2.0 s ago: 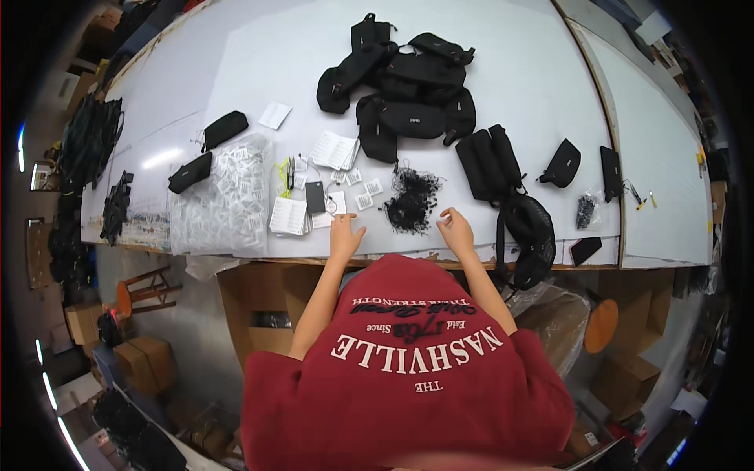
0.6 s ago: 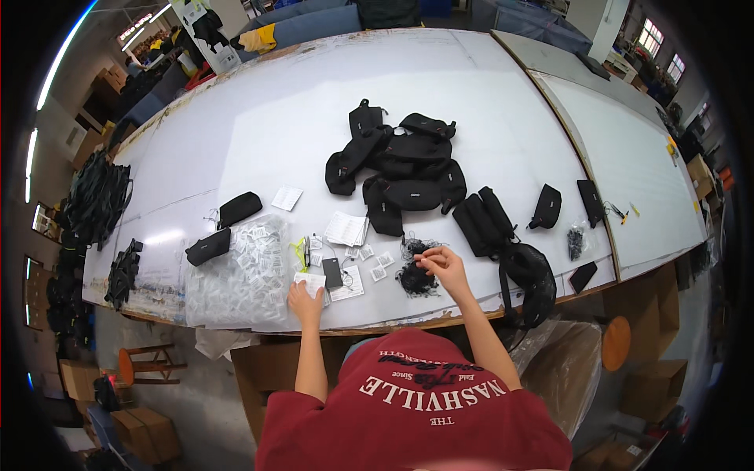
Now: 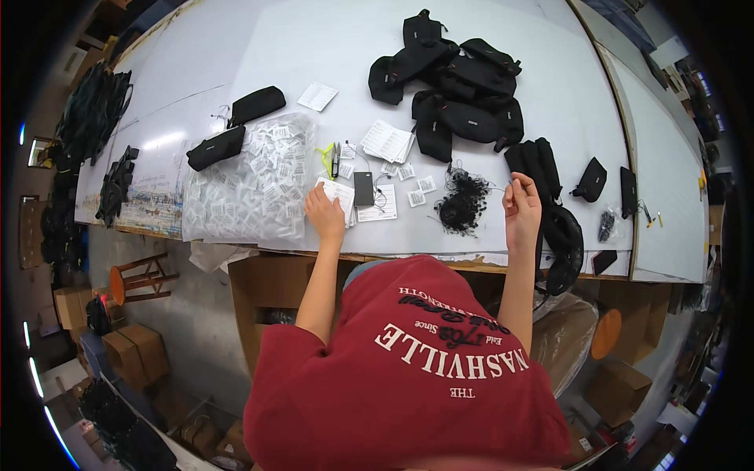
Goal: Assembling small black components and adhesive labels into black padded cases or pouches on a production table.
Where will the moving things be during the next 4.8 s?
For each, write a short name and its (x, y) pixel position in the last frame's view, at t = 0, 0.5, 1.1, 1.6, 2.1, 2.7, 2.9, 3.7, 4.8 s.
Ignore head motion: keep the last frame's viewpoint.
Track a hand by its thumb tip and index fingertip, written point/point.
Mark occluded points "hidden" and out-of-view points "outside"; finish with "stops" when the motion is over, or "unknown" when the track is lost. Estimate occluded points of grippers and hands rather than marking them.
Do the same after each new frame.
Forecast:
black zippered pouch: (469, 121) (469, 121) (469, 121) (469, 121) (469, 121) (469, 121) (463, 123) (427, 208) (424, 219)
black and white hang tag: (337, 195) (318, 199) (411, 216) (417, 234) (405, 256) (447, 211) (452, 213) (430, 227) (442, 222)
thin black tag string: (504, 186) (491, 200) (441, 217) (442, 224) (424, 231) (451, 231) (459, 225) hidden hidden
left hand: (340, 199)/(322, 185) (324, 198)/(311, 192) (427, 224)/(425, 208) (425, 237)/(418, 233) (413, 224)/(418, 231) (425, 103)/(426, 109) (434, 97)/(432, 104) (415, 197)/(424, 194) (410, 201)/(412, 198)
right hand: (516, 182)/(512, 176) (489, 202)/(494, 190) (439, 226)/(456, 204) (438, 229)/(454, 213) (426, 238)/(431, 234) (454, 222)/(454, 226) (460, 223)/(459, 228) (430, 215)/(432, 209) (443, 228)/(445, 224)

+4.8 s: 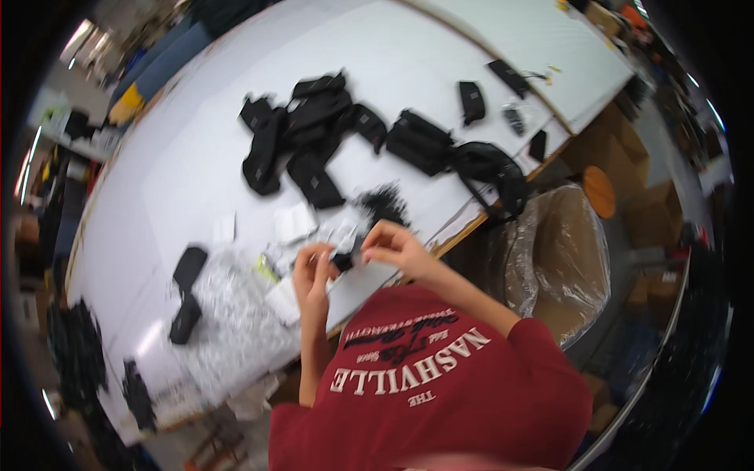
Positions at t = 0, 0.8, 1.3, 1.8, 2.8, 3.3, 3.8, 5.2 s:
black zippered pouch: (342, 260) hidden hidden hidden hidden (350, 314) (338, 303) (367, 315)
black and white hang tag: (358, 251) (352, 255) (328, 300) (307, 268) (344, 284) (367, 302) (344, 241) hidden
thin black tag string: hidden (361, 266) (327, 290) (336, 282) (357, 288) (359, 282) (369, 264) hidden
left hand: (327, 254)/(328, 251) (356, 271)/(356, 270) (314, 299)/(316, 295) (333, 290)/(333, 288) (354, 293)/(352, 293) (355, 295)/(368, 277) (335, 301)/(330, 297) (364, 322)/(365, 313)
right hand: (367, 253)/(367, 248) (362, 259)/(365, 248) (337, 280)/(335, 269) (339, 276)/(337, 263) (356, 282)/(354, 267) (364, 268)/(362, 246) (383, 247)/(380, 231) (423, 285)/(413, 285)

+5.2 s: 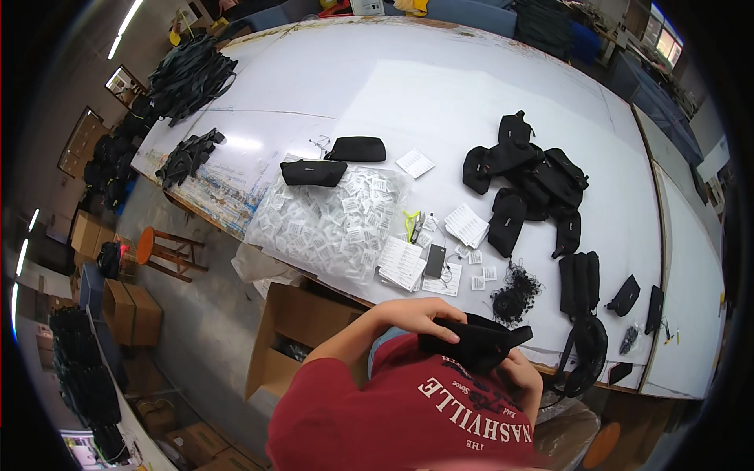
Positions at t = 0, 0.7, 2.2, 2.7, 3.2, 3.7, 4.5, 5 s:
black zippered pouch: (474, 343) (487, 328) (506, 356) (510, 335) (515, 324) (501, 287) (499, 299) (497, 288)
small white desiccant packet: (477, 283) (477, 283) (477, 283) (475, 280) (518, 310) hidden hidden hidden
left hand: (458, 342)/(459, 337) (463, 328)/(462, 318) (495, 354)/(502, 343) (475, 282)/(472, 271) (509, 306)/(520, 290) (490, 267)/(498, 273) (494, 273)/(498, 282) (489, 259)/(495, 268)
right hand: (491, 364)/(484, 356) (573, 306)/(565, 301) (508, 346)/(515, 350) (510, 361)/(525, 373) (514, 341)/(519, 343) (508, 321)/(511, 328) (512, 325)/(515, 319) (491, 340)/(492, 333)

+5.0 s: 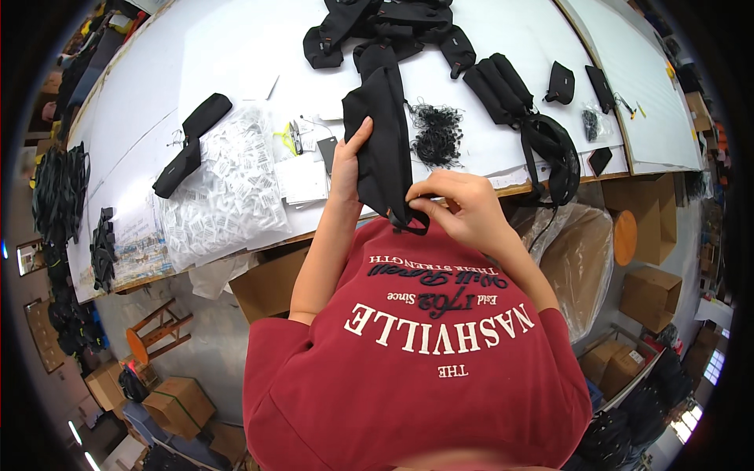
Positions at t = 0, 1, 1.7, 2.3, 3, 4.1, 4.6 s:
black zippered pouch: (382, 144) (415, 174) (552, 59) (512, 82) stops
black and white hang tag: (302, 179) (302, 179) (302, 179) (301, 175) (356, 220) hidden (413, 126)
thin black tag string: hidden hidden hidden hidden (416, 150) hidden (476, 116)
left hand: (366, 121)/(382, 124) (382, 181)/(378, 146) (332, 177)/(305, 160) (315, 181)/(285, 172) (358, 220)/(356, 221) (480, 183)/(521, 155) (427, 147)/(426, 76)
right hand: (421, 201)/(415, 193) (458, 174)/(456, 150) (552, 88)/(564, 74) (517, 107)/(521, 97) (416, 171)/(419, 164) (470, 119)/(472, 121) (480, 121)/(478, 118)

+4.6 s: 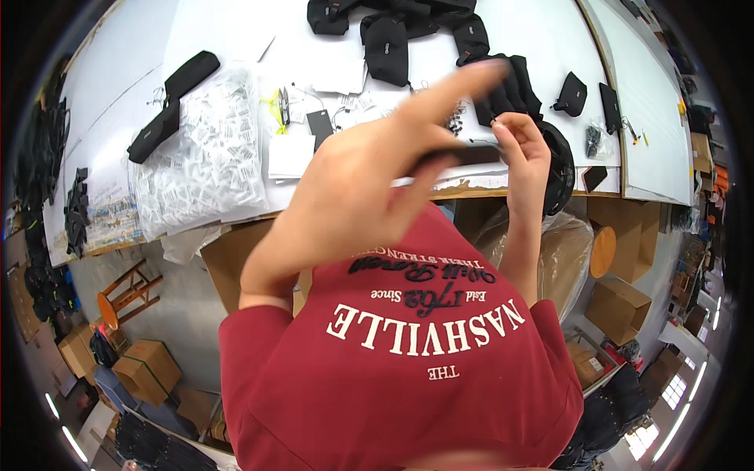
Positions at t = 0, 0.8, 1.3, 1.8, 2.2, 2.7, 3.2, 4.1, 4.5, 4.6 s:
black zippered pouch: (385, 51) (385, 51) (385, 51) (367, 56) (449, 84) (455, 93) hidden hidden (515, 196) (521, 198)
black and white hang tag: (457, 157) (421, 148) (447, 164) (485, 107) (480, 113) (473, 121) (523, 124) (521, 108) hidden hidden
thin black tag string: (494, 121) (438, 125) (453, 137) (493, 108) (459, 99) (476, 106) (511, 109) (519, 128) hidden hidden
left hand: (449, 161)/(473, 83) (415, 155)/(432, 126) (445, 126)/(445, 126) (397, 38)/(390, 31) (444, 104)/(439, 102) (443, 97)/(438, 97) (499, 115)/(496, 114) (514, 135)/(512, 130) (544, 232)/(543, 227) (545, 214)/(545, 208)
right hand: (497, 127)/(494, 123) (443, 138)/(445, 136) (464, 137)/(457, 145) (493, 107)/(488, 112) (471, 98)/(469, 101) (486, 106)/(484, 105) (525, 98)/(522, 97) (521, 123)/(519, 121) (484, 184)/(482, 175) (491, 177)/(491, 169)

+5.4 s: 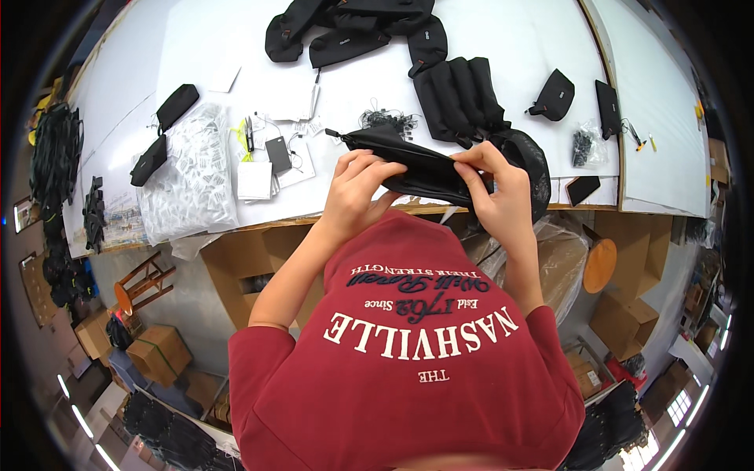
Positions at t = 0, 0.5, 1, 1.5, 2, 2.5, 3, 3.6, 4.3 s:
black zippered pouch: (415, 168) (395, 174) (360, 221) (354, 231) (349, 180) (393, 180) (409, 175) (397, 185) (377, 124)
black and white hang tag: hidden hidden (423, 203) (503, 156) (457, 102) hidden hidden hidden hidden
thin black tag string: hidden hidden hidden (446, 166) (425, 144) hidden hidden hidden hidden
small white desiccant packet: hidden hidden hidden hidden hidden hidden (334, 142) (396, 170) hidden
left hand: (393, 191)/(398, 177) (379, 192)/(388, 181) (342, 226)/(338, 222) (339, 240)/(353, 225) (336, 190)/(325, 181) (381, 180)/(381, 168) (337, 139)/(326, 126) (378, 167)/(384, 159) (342, 116)/(369, 106)
right hand: (463, 165)/(463, 160) (438, 172)/(437, 166) (420, 230)/(420, 204) (495, 168)/(497, 160) (473, 101)/(470, 98) (398, 161)/(401, 158) (429, 184)/(436, 174) (410, 198)/(415, 185) (458, 144)/(445, 134)

